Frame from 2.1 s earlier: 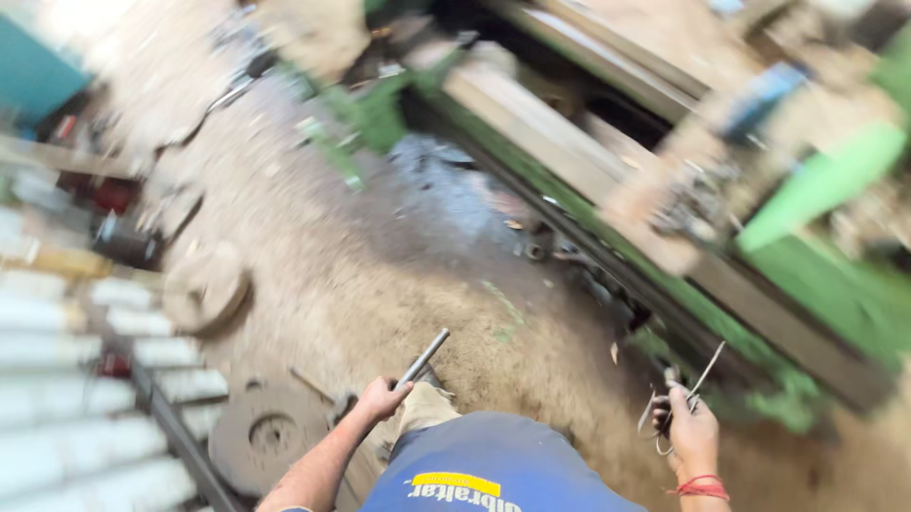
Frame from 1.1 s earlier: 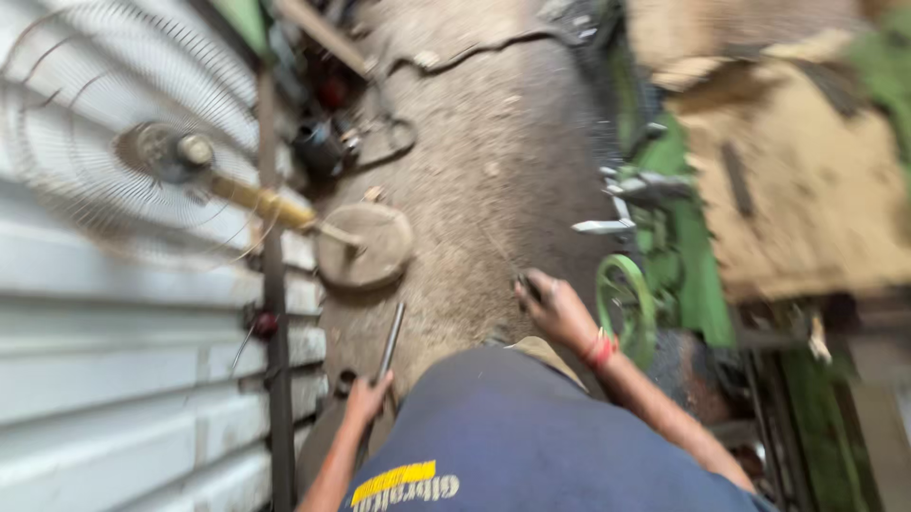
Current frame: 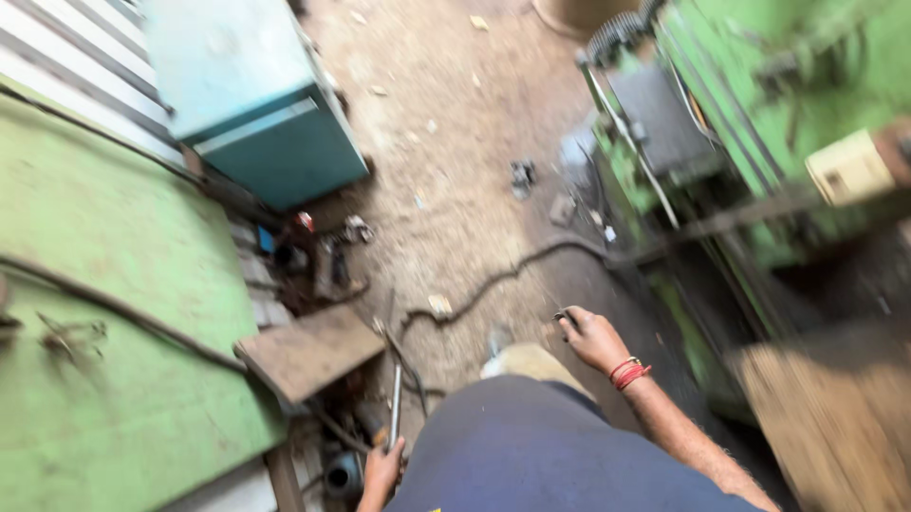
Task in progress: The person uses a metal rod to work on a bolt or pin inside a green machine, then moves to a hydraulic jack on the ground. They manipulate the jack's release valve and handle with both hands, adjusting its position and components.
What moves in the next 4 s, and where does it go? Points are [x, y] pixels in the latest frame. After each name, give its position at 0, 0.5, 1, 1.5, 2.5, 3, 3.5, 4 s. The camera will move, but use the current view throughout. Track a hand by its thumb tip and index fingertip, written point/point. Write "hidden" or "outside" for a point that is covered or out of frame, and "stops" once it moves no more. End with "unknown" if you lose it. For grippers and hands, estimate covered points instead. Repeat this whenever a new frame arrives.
steel rod: [396, 407] [356, 189] outside outside outside outside outside [513, 5]
long wire with a narrow loop: [565, 316] [465, 90] outside hidden hidden hidden outside outside
left hand: [407, 429]/[406, 445] [363, 193]/[359, 207] outside outside outside outside outside outside
right hand: [561, 319]/[562, 316] [450, 85]/[456, 87] outside outside outside [501, 5]/[506, 11] outside [497, 23]/[508, 28]

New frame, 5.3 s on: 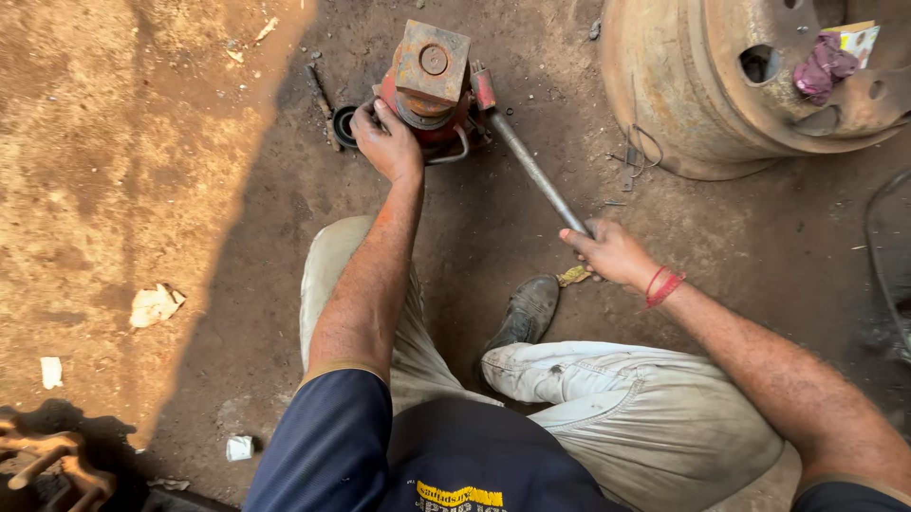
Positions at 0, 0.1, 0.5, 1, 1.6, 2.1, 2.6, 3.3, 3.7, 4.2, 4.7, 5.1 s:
steel rod: [539, 176] [538, 177] [552, 211] [551, 227] stops
long wire with a narrow loop: [641, 138] [641, 138] [641, 138] [641, 138] [641, 138] [640, 141] [629, 111] [575, 108] [546, 107] stops
wire bent into a wide hook: [626, 161] [626, 161] [626, 161] [629, 160] [617, 158] [630, 160] [628, 147] hidden hidden [608, 141] [535, 133] [479, 160]
left hand: [381, 102]/[379, 105] [381, 102]/[377, 105] [386, 103]/[377, 104] [373, 102]/[367, 103] [398, 109]/[381, 107] [400, 118]/[377, 104] [383, 104]/[380, 104] [399, 122]/[372, 108] [392, 102]/[379, 105] [384, 102]/[380, 99] [415, 152]/[408, 152] [479, 181]/[490, 188]
right hand: [564, 235]/[582, 253] [561, 236]/[576, 253] [589, 252]/[605, 259] [626, 173]/[633, 171] [612, 170]/[619, 166] [613, 172]/[631, 165] [615, 146]/[636, 145] [649, 143]/[645, 124] [625, 130]/[619, 122] [608, 121]/[615, 119] [533, 129]/[528, 125] [485, 161]/[495, 150]

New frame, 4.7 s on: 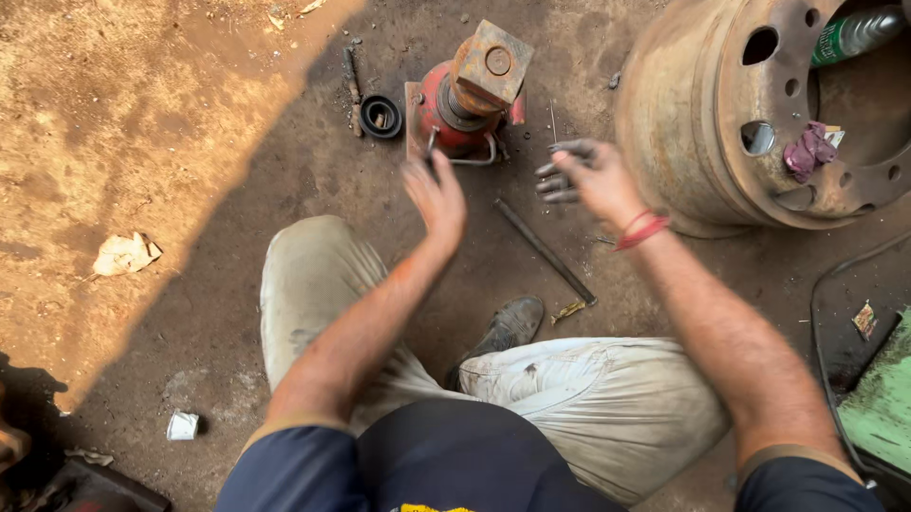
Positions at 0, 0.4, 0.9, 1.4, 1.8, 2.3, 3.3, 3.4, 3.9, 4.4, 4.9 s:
wire bent into a wide hook: [562, 159] [508, 172] [484, 149] [475, 144] [476, 136] hidden hidden hidden [446, 48] [470, 35] [426, 124]
left hand: [444, 156]/[433, 156] [501, 194]/[507, 204] [488, 156]/[499, 174] [484, 138]/[500, 162] [483, 132]/[504, 155] [477, 125]/[496, 147] [483, 112]/[501, 125] [490, 98]/[508, 113] [427, 72]/[414, 43] [454, 62]/[450, 32] [420, 94]/[414, 96]
right hand: [561, 155]/[555, 153] [513, 175]/[524, 167] [518, 145]/[527, 158] [515, 124]/[516, 111] [511, 113]/[512, 105] [497, 96]/[494, 101] [477, 84]/[490, 99] [481, 68]/[489, 81] [451, 51]/[450, 43] [470, 67]/[467, 33] [516, 98]/[514, 106]

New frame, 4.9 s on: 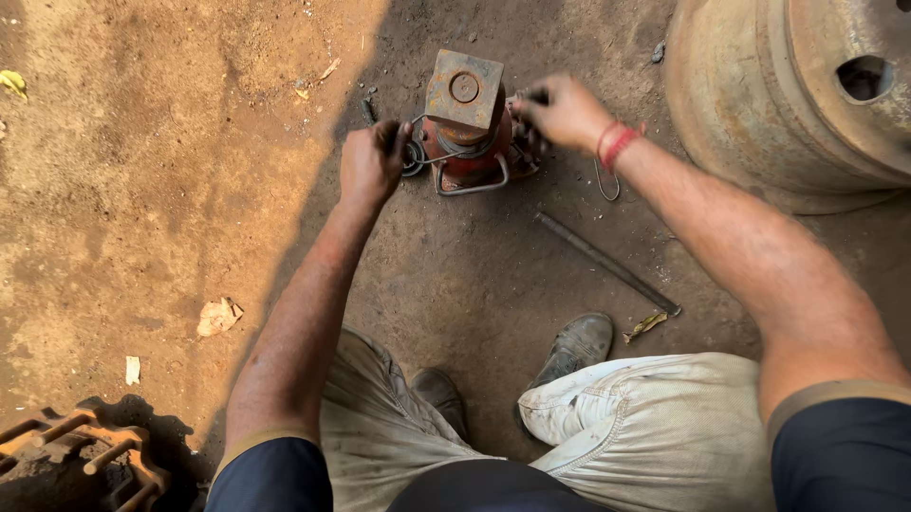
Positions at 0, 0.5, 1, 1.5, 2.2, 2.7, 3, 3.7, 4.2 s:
wire bent into a wide hook: [427, 154] [505, 131] [418, 63] [465, 166] [412, 73] [466, 183] [525, 154] [516, 125] [512, 110]
left hand: [413, 126]/[410, 129] [515, 158]/[521, 176] [421, 76]/[418, 54] [487, 177]/[492, 191] [412, 82]/[406, 54] [480, 202]/[487, 213] [532, 200]/[536, 216] [454, 177]/[409, 129] [473, 156]/[448, 108]
right hand: [518, 104]/[521, 112] [523, 95]/[528, 98] [436, 58]/[432, 49] [513, 165]/[505, 182] [426, 69]/[422, 63] [498, 173]/[502, 188] [523, 127]/[521, 136] [506, 90]/[510, 108] [530, 84]/[528, 107]

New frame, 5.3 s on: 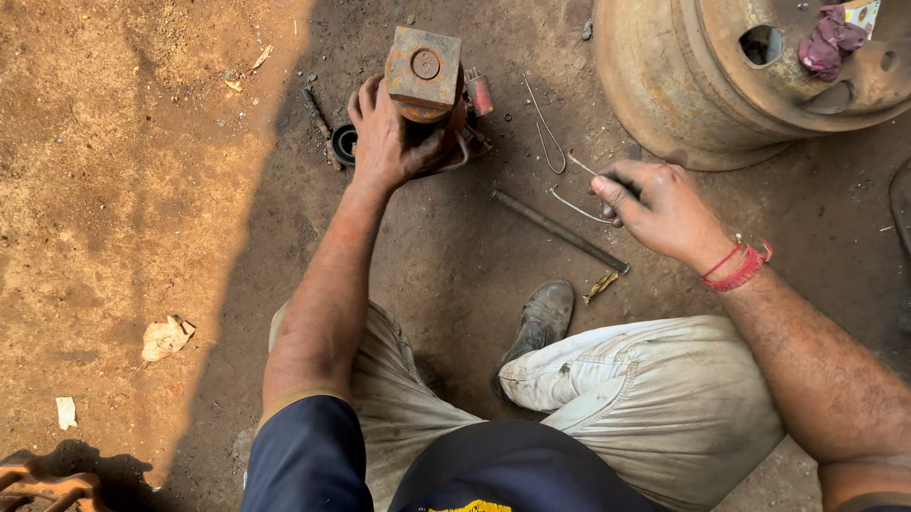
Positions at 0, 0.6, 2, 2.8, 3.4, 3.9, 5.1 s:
wire bent into a wide hook: [581, 192] hidden [542, 149] stops
left hand: [442, 139]/[404, 74] [432, 139]/[402, 71] [449, 109]/[404, 71] [440, 132]/[395, 69] [419, 136]/[399, 69] [427, 144]/[399, 71] [446, 133]/[406, 66]
right hand: [595, 184]/[603, 192] [443, 134]/[455, 82] [454, 111]/[450, 94] [456, 124]/[441, 102] [456, 123]/[449, 112] [457, 120]/[447, 109] [465, 114]/[452, 99]

